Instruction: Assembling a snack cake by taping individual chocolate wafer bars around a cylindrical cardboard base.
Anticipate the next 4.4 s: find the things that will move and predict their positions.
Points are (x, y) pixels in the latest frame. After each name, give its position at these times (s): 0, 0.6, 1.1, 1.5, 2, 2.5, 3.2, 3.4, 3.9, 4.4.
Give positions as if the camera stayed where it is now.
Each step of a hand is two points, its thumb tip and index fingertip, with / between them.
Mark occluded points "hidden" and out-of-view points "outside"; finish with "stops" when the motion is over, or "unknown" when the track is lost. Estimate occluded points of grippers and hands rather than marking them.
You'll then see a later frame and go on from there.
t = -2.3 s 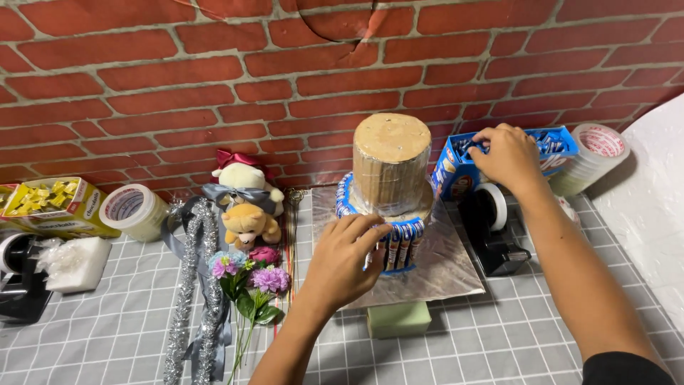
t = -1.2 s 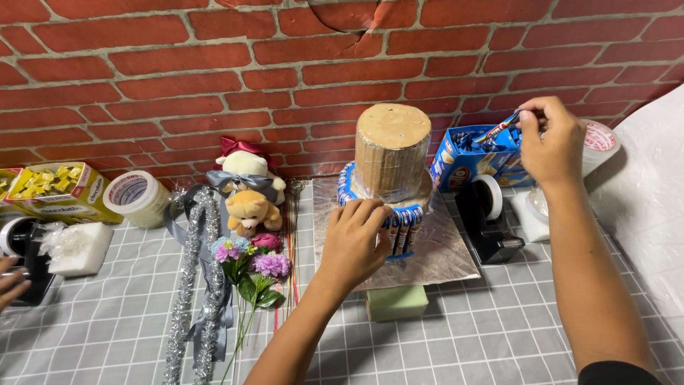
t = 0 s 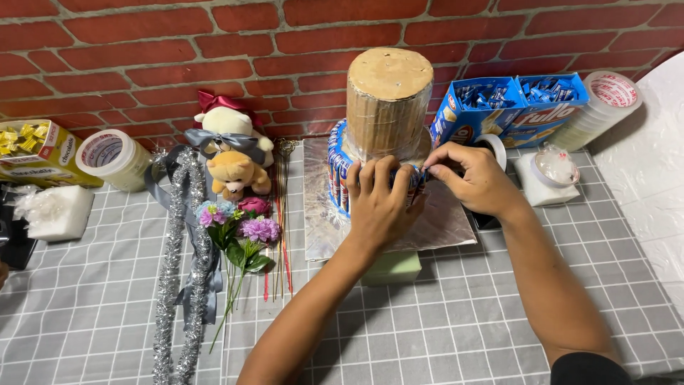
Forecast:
piece of clear tape: hidden hidden hidden hidden hidden (506, 197) (516, 216) (510, 221) (512, 221) (439, 155)
right hand: (431, 165)/(425, 166) (429, 162)/(429, 157) (427, 162)/(421, 161) (425, 163)/(419, 159) (455, 163)/(454, 155) (514, 201)/(511, 199) (522, 224)/(527, 214) (515, 223)/(516, 217) (516, 226)/(513, 222) (450, 164)/(446, 164)

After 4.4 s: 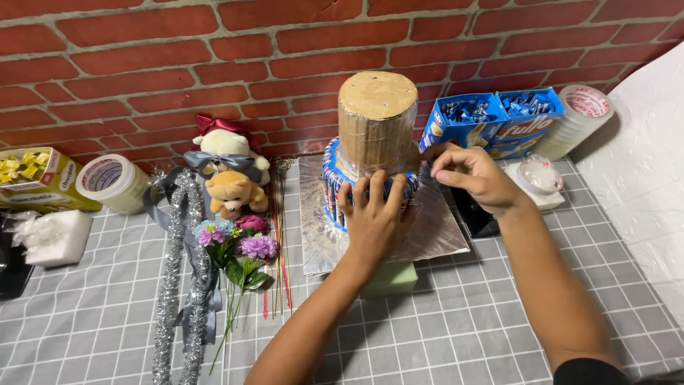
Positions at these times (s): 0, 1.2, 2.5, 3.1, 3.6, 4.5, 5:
piece of clear tape: (427, 167) (411, 175) hidden hidden hidden hidden hidden
piece of clear tape: hidden hidden hidden (492, 205) (498, 209) (503, 224) (432, 225)
left hand: (412, 202)/(400, 180) (414, 205)/(401, 179) (410, 206)/(404, 174) (413, 203)/(397, 178) (414, 202)/(388, 195) (411, 204)/(395, 179) (414, 202)/(398, 178)
right hand: (439, 176)/(435, 176) (412, 185)/(410, 159) (439, 183)/(426, 164) (498, 210)/(497, 216) (503, 208)/(502, 198) (507, 230)/(504, 233) (472, 243)/(433, 224)

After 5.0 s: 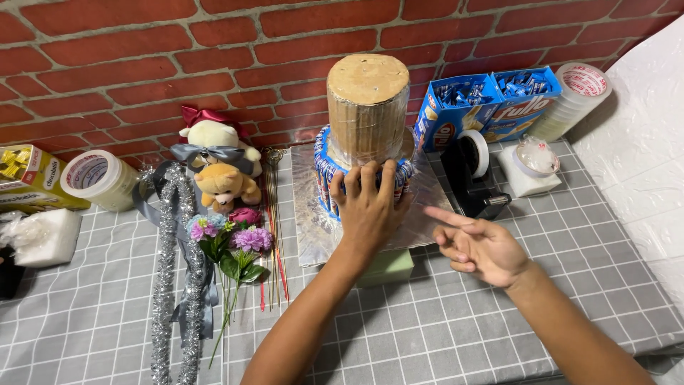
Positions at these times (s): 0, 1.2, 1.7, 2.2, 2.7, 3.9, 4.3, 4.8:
piece of clear tape: (426, 212) (412, 215) (406, 215) (409, 213) (403, 212) hidden hidden hidden
left hand: (407, 189)/(391, 165) (403, 228)/(403, 218) (395, 239)/(395, 226) (398, 240)/(397, 226) (400, 241)/(396, 232) (372, 234)/(372, 236) (302, 137)/(301, 128) (342, 145)/(324, 110)
right hand: (467, 229)/(428, 211) (432, 221)/(408, 213) (430, 221)/(410, 213) (420, 214)/(413, 211) (414, 215)/(410, 212) (427, 217)/(421, 212) (440, 127)/(429, 110) (395, 142)/(386, 98)

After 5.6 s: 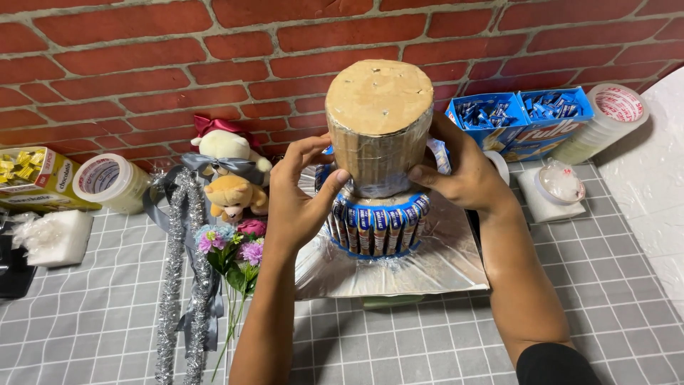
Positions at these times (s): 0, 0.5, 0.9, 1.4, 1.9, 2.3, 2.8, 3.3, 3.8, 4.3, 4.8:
two-tier cardboard cake base on foil board: (378, 184) (367, 200) (368, 211) (373, 214) (377, 221) (377, 209) (380, 189) (382, 185) stops
left hand: (347, 170)/(329, 138) (340, 189)/(318, 132) (344, 199)/(320, 131) (337, 197)/(316, 128) (334, 186)/(324, 129) (329, 168)/(321, 130) (281, 172)/(288, 177) (307, 177)/(305, 177) (308, 179)/(304, 178) (340, 204)/(353, 192) (325, 200)/(332, 178)
right hand: (409, 171)/(407, 111) (392, 199)/(406, 127) (386, 217)/(413, 135) (411, 211)/(426, 137) (400, 231)/(439, 106) (386, 216)/(450, 93) (380, 190)/(436, 87) (378, 187)/(431, 91) (376, 185)/(437, 86) (380, 229)/(381, 198) (471, 118)/(464, 115)

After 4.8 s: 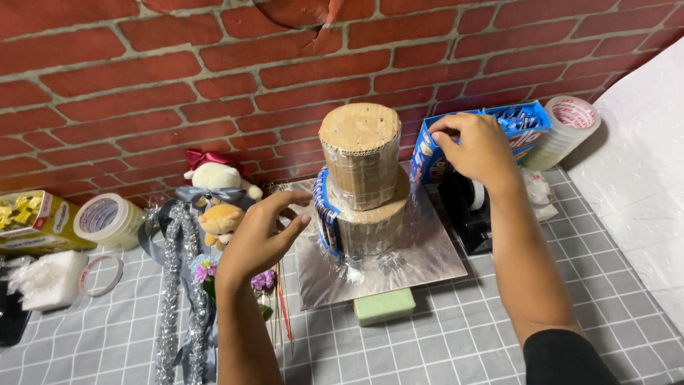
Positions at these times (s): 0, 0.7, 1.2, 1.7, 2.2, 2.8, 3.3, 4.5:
blue wrapped wafer bar: hidden (453, 129) (472, 121) (398, 234) (361, 217) (338, 240) stops
left hand: (308, 218)/(314, 198) (300, 217)/(302, 198) (312, 217)/(318, 202) (390, 278)/(392, 239) (360, 243)/(360, 225) (301, 219)/(298, 205) (332, 240)/(324, 215) (336, 240)/(333, 213)
right hand: (437, 134)/(430, 133) (457, 118)/(454, 124) (495, 110)/(501, 93) (412, 214)/(401, 189) (369, 215)/(371, 185) (338, 233)/(350, 236) (338, 236)/(346, 235) (342, 237)/(341, 220)

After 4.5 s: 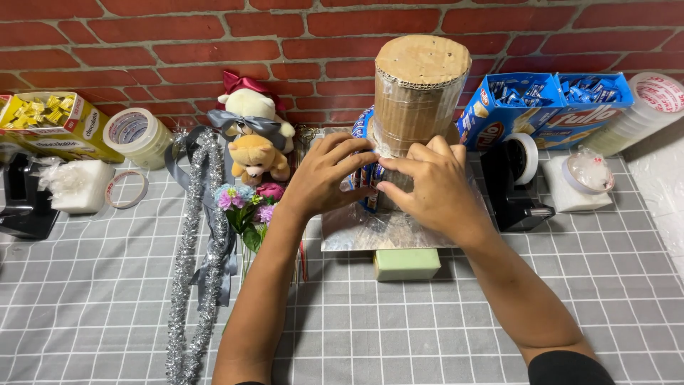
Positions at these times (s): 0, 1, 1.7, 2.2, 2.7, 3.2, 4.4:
piece of clear tape: hidden (535, 198) (547, 215) (543, 222) (430, 180) (382, 163) (383, 159)
right hand: (383, 186)/(385, 168) (544, 206)/(539, 203) (551, 224)/(554, 212) (544, 230)/(540, 225) (444, 200)/(430, 183) (379, 173)/(384, 166) (377, 177)/(390, 161)

